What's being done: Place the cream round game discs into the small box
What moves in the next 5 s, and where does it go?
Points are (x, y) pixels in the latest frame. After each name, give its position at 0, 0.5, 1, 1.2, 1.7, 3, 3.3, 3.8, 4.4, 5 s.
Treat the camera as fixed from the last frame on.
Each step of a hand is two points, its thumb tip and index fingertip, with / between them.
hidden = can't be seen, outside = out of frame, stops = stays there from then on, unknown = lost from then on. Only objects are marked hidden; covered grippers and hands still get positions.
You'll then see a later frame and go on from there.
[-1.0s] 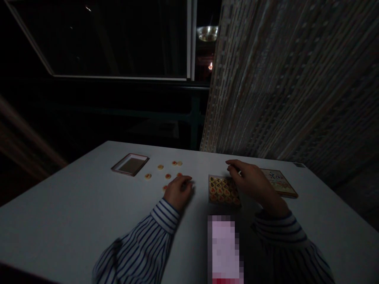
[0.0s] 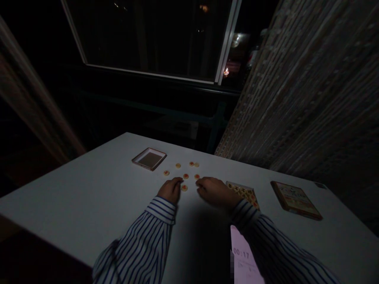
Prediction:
cream round game disc with red character: (184, 188) (184, 188) (188, 183) (191, 183) (195, 187) (240, 173) (241, 171) (243, 175) (244, 178) (244, 180)
left hand: (179, 183)/(183, 180) (180, 184)/(183, 180) (183, 182)/(184, 179) (190, 183)/(189, 181) (198, 187)/(195, 185) (243, 173)/(239, 170) (244, 170)/(240, 167) (246, 173)/(245, 172) (246, 176)/(244, 175) (246, 180)/(244, 178)
right hand: (200, 189)/(197, 187) (184, 190)/(186, 187) (188, 185)/(188, 182) (191, 185)/(191, 183) (209, 189)/(203, 182) (258, 180)/(250, 174) (258, 178)/(251, 171) (249, 179)/(244, 172) (247, 183)/(244, 175) (247, 186)/(242, 178)

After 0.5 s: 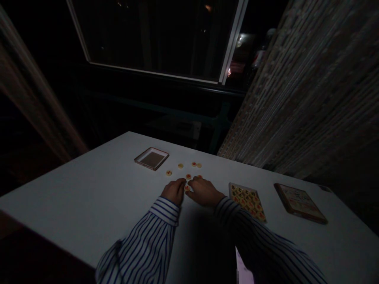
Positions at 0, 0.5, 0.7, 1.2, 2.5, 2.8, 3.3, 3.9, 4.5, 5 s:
cream round game disc with red character: (187, 189) (191, 184) (194, 184) (199, 189) (245, 175) (246, 173) (249, 177) (249, 180) (249, 183) (250, 186)
left hand: (183, 185)/(186, 180) (186, 183)/(187, 179) (193, 184)/(192, 182) (201, 189)/(199, 186) (248, 175)/(243, 172) (249, 172)/(245, 169) (250, 175)/(249, 174) (251, 178)/(248, 176) (251, 182)/(249, 180) (233, 180)/(233, 177)
right hand: (187, 191)/(189, 187) (192, 186)/(191, 182) (195, 187)/(195, 184) (213, 190)/(207, 183) (263, 183)/(255, 176) (263, 181)/(256, 173) (254, 181)/(248, 173) (252, 185)/(248, 177) (251, 188)/(246, 179) (252, 190)/(248, 183)

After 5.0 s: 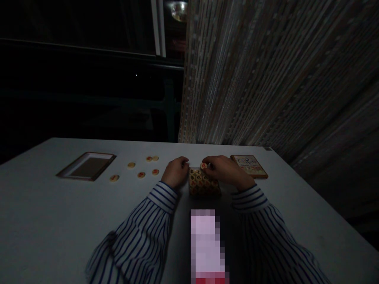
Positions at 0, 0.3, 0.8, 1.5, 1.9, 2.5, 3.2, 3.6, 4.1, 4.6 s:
cream round game disc with red character: (204, 166) (205, 169) (205, 173) (206, 173) (206, 174) (206, 174) (207, 174) (208, 175) (208, 175) hidden
left hand: (188, 164)/(189, 161) (187, 169)/(189, 166) (188, 171)/(190, 168) (186, 172)/(190, 169) (189, 173)/(191, 170) (188, 173)/(190, 170) (188, 173)/(190, 169) (187, 173)/(190, 169) (189, 166)/(190, 166) (183, 162)/(184, 163)
right hand: (205, 169)/(202, 163) (206, 172)/(204, 168) (207, 175)/(206, 173) (208, 175)/(207, 175) (209, 175)/(206, 176) (209, 176)/(208, 177) (212, 173)/(208, 173) (212, 167)/(211, 171) (210, 166)/(210, 169) (209, 163)/(208, 168)

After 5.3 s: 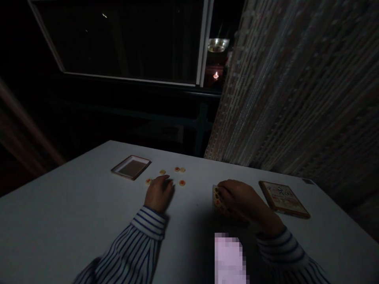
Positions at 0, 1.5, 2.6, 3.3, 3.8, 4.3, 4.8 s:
cream round game disc with red character: hidden (174, 180) (188, 188) (210, 187) (222, 178) stops
left hand: (171, 183)/(170, 177) (178, 181)/(177, 175) (194, 190)/(189, 186) (213, 183)/(210, 182) (224, 174)/(222, 174) (224, 176)/(223, 174) (226, 177)/(225, 176)
right hand: (222, 189)/(219, 191) (199, 187)/(197, 182) (223, 185)/(218, 178) (232, 182)/(226, 175) (236, 180)/(229, 174) (229, 182)/(224, 174) (228, 183)/(224, 175)

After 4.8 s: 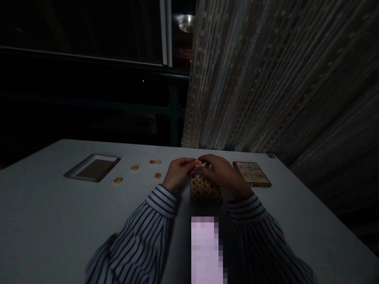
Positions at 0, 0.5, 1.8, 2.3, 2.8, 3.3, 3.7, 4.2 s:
cream round game disc with red character: (198, 164) (198, 168) (200, 179) stops
left hand: (199, 162)/(198, 161) (197, 167)/(197, 164) (191, 180)/(195, 177) stops
right hand: (201, 167)/(197, 161) (199, 171)/(196, 166) (202, 181)/(202, 179) (202, 182)/(202, 180) (204, 178)/(202, 178) (205, 180)/(202, 180) stops

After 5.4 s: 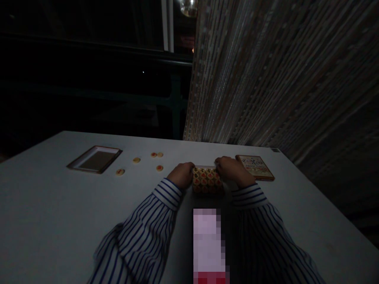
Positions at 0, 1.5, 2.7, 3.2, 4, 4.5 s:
left hand: (192, 173)/(196, 169) (193, 173)/(197, 169) (163, 166)/(161, 160) (161, 169)/(159, 161) (160, 166)/(159, 160) (164, 164)/(161, 158)
right hand: (219, 166)/(218, 166) (218, 166)/(217, 168) (209, 159)/(205, 155) (190, 160)/(187, 157) (177, 167)/(175, 166) (180, 166)/(177, 163)

